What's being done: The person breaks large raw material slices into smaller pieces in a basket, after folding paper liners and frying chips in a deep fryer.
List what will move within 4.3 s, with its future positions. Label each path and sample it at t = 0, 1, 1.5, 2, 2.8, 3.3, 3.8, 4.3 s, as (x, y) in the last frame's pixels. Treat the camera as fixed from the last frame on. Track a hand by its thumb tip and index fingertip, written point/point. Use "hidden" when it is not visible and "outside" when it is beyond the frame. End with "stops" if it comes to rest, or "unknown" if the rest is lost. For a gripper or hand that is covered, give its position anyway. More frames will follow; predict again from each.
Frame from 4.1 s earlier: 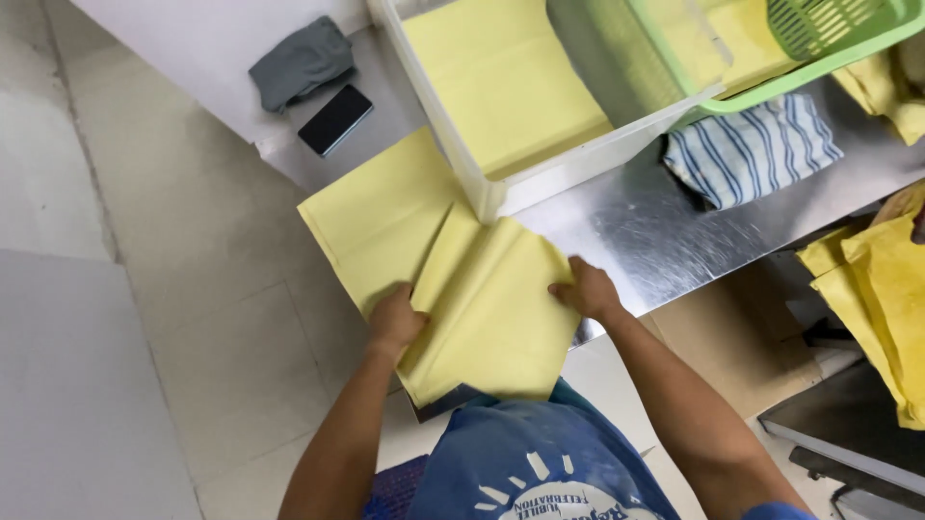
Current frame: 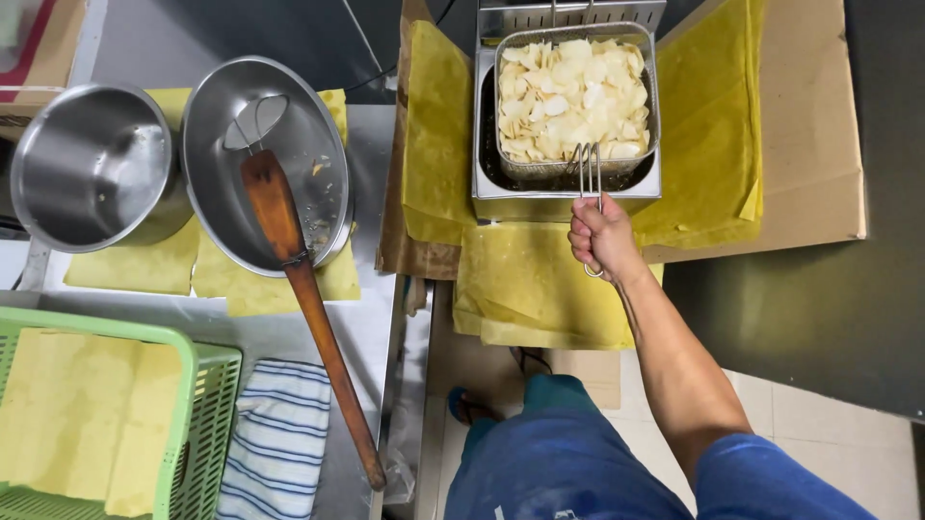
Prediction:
wire fryer basket of chips: (574, 104) (575, 76) (568, 100) (566, 108) (566, 108) (566, 108) (574, 85) (531, 80)
mesh skimmer with long wooden handle: (298, 267) (298, 267) (298, 267) (298, 267) (379, 243) (770, 197) (746, 250) (696, 186)
right hand: (577, 202)/(583, 207) (586, 119)/(594, 122) (565, 161)/(556, 169) (491, 339)/(492, 346) (450, 390)/(446, 376) (788, 418)/(787, 365) (788, 420)/(770, 376) (791, 325)/(795, 269)

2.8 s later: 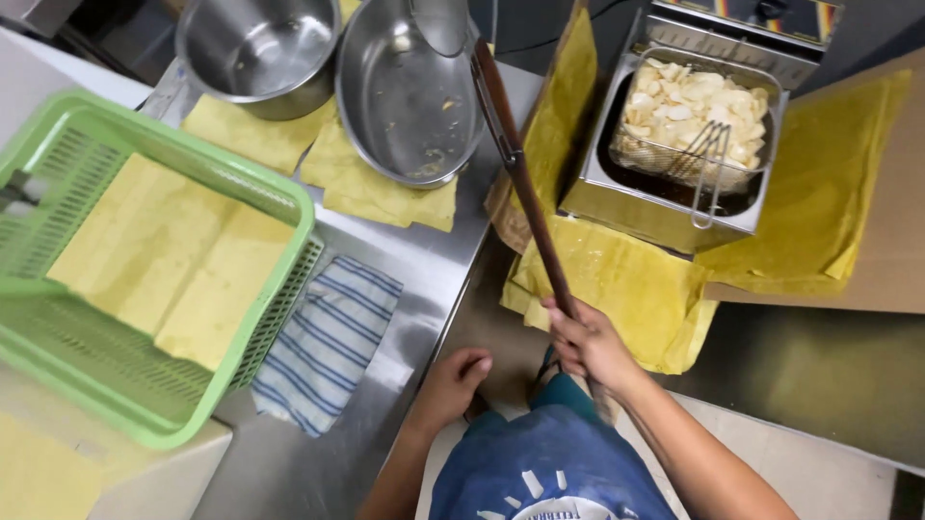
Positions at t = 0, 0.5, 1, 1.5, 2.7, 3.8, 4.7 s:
wire fryer basket of chips: (691, 124) (691, 124) (712, 104) (676, 86) (711, 99) (709, 103) (700, 102)
mesh skimmer with long wooden handle: (517, 170) (907, 224) (858, 272) (840, 197) (822, 223) (797, 226) (865, 299)
left hand: (488, 362)/(489, 355) (686, 210)/(670, 210) (793, 69)/(787, 65) (817, 51)/(836, 30) (818, 62)/(831, 43) (809, 64)/(822, 47) (767, 106)/(759, 114)
right hand: (551, 314)/(542, 306) (870, 420)/(872, 381) (863, 428)/(847, 391) (908, 330)/(912, 292) (915, 330)/(878, 300) outside/(877, 305) outside/(886, 449)

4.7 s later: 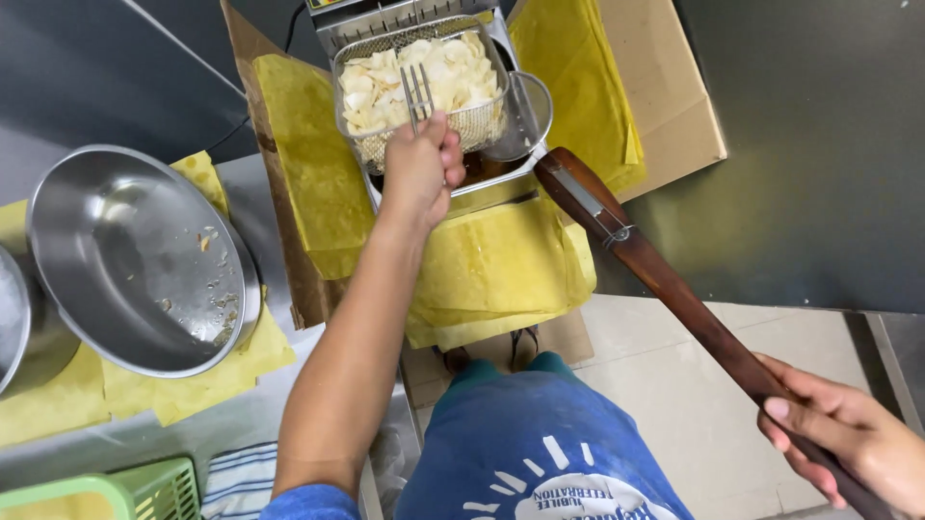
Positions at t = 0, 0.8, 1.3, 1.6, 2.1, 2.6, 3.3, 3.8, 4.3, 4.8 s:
wire fryer basket of chips: (421, 90) (415, 105) (405, 74) (411, 58) (414, 85) (414, 104) (383, 59) (372, 54) (370, 70) (370, 73)
mesh skimmer with long wooden handle: (633, 248) (601, 199) (614, 186) (630, 154) (641, 143) (628, 159) (575, 158) (550, 138) (551, 102) (583, 129)
left hand: (442, 114)/(442, 125) (473, 172)/(473, 180) (463, 171)/(469, 187) (467, 189)/(471, 211) (464, 201)/(470, 224) (460, 221)/(468, 235) (408, 204)/(417, 225) (398, 188)/(408, 210) stops
right hand: (770, 406)/(727, 359) (734, 406)/(727, 339) (709, 395)/(713, 330) (718, 376)/(728, 311) (729, 372)/(742, 307) (710, 362)/(714, 299) (703, 281)/(674, 233) (694, 212)/(645, 173) (700, 125)/(664, 107) (765, 90)/(737, 72)

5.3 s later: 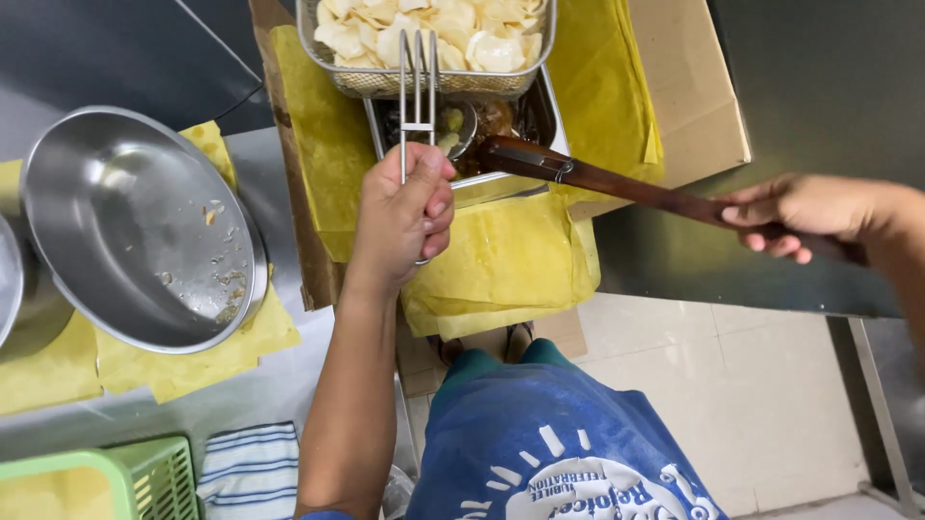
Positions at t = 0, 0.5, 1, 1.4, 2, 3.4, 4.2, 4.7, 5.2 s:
wire fryer basket of chips: (426, 32) (426, 44) (409, 68) (412, 68) (416, 50) (405, 54) (415, 54) (418, 55) (400, 73)
mesh skimmer with long wooden handle: (578, 173) (656, 199) (742, 148) (688, 152) (668, 147) (565, 187) (546, 190) (561, 201) (607, 195)
left hand: (438, 150)/(441, 175) (437, 189)/(442, 210) (438, 202)/(444, 219) (443, 196)/(449, 214) (432, 186)/(439, 206) (417, 159)/(423, 182) (408, 165)/(424, 186) (413, 174)/(419, 196) (406, 189)/(410, 209)
right hand: (732, 221)/(703, 223) (804, 346)/(773, 292) (911, 364)/(890, 296) (878, 366)/(883, 308) (809, 303)/(798, 245) (664, 263)/(654, 274) (640, 259)/(630, 240) (679, 299)/(651, 276) (748, 280)/(738, 248)

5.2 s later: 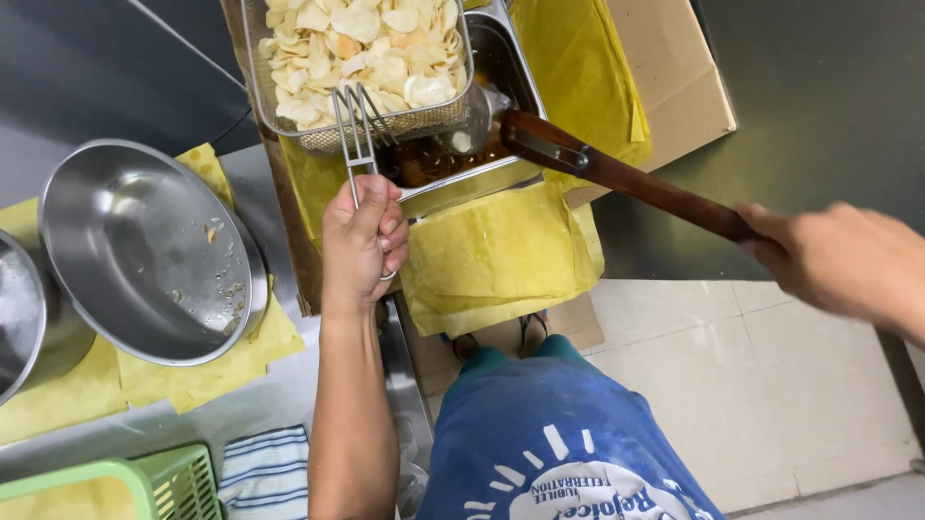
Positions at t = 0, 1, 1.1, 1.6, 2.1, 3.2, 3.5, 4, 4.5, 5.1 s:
wire fryer basket of chips: (364, 61) (376, 62) (381, 65) (377, 76) (388, 71) (408, 91) (419, 68) (433, 75) (431, 80) (430, 85)
mesh skimmer with long wooden handle: (597, 168) (635, 178) (671, 165) (686, 146) (705, 124) (598, 205) (599, 212) (585, 221) (603, 219) (664, 155)
left hand: (383, 176)/(391, 197) (388, 192)/(399, 211) (392, 197)/(402, 215) (400, 198)/(414, 213) (409, 196)/(418, 213) (447, 203)/(452, 218) (452, 150)/(455, 167) (465, 155)/(469, 168) (464, 160)/(469, 175) (445, 224)/(456, 229)
right hand: (748, 241)/(738, 209) (837, 303)/(808, 259) (879, 313)/(859, 268) unknown

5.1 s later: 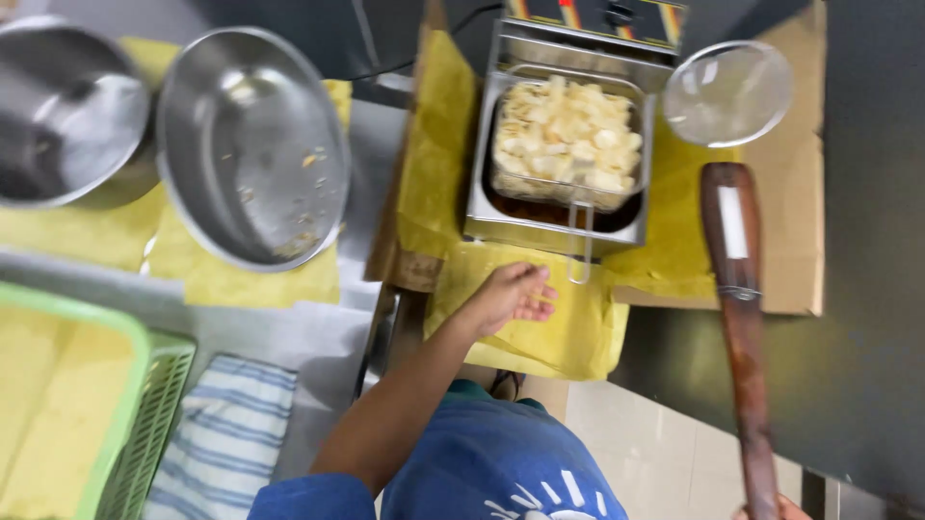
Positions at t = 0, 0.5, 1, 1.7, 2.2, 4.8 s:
mesh skimmer with long wooden handle: (741, 303) (457, 204) (343, 230) (309, 259) stops
left hand: (546, 266)/(545, 274) (374, 304)/(387, 305) (354, 404)/(362, 393) outside outside outside
right hand: (741, 495)/(727, 485) (561, 389)/(560, 342) (396, 375)/(399, 321) (495, 455)/(493, 433) outside/(496, 495) outside

